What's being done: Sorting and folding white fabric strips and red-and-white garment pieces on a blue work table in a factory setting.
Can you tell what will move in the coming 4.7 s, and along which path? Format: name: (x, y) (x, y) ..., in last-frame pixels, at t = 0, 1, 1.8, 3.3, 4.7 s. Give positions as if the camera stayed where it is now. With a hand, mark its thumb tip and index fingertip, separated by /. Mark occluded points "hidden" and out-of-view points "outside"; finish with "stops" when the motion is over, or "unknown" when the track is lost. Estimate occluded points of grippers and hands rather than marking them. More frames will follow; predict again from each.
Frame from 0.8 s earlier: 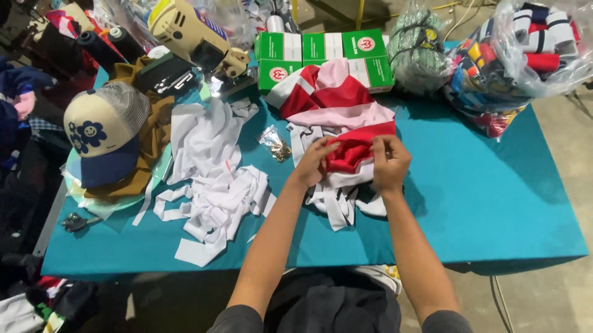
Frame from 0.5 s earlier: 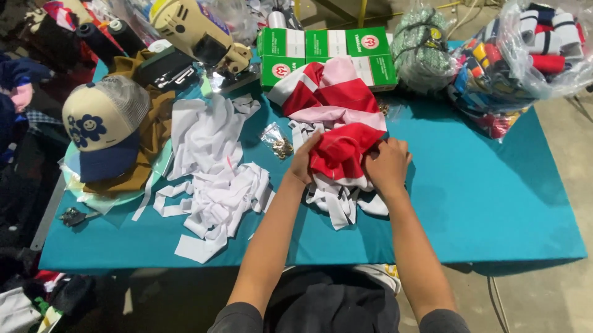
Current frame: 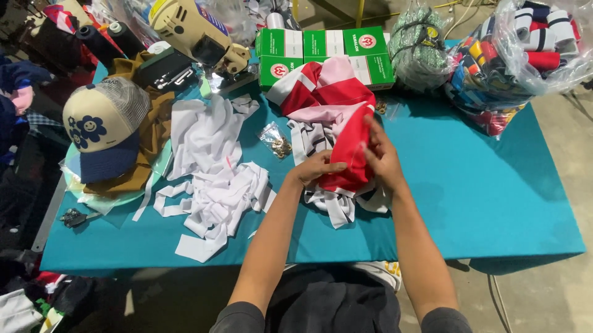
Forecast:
red garment piece with white stripes: (341, 125) (339, 133) (332, 131) (342, 104) (334, 100)
left hand: (350, 169)/(354, 164) (333, 130)/(331, 146) (316, 113)/(291, 116) (317, 148)/(306, 155) (270, 122)/(275, 122)
right hand: (362, 146)/(367, 117) (353, 155)/(357, 140) (345, 109)/(367, 88) (376, 140)/(377, 137) (366, 150)/(375, 137)

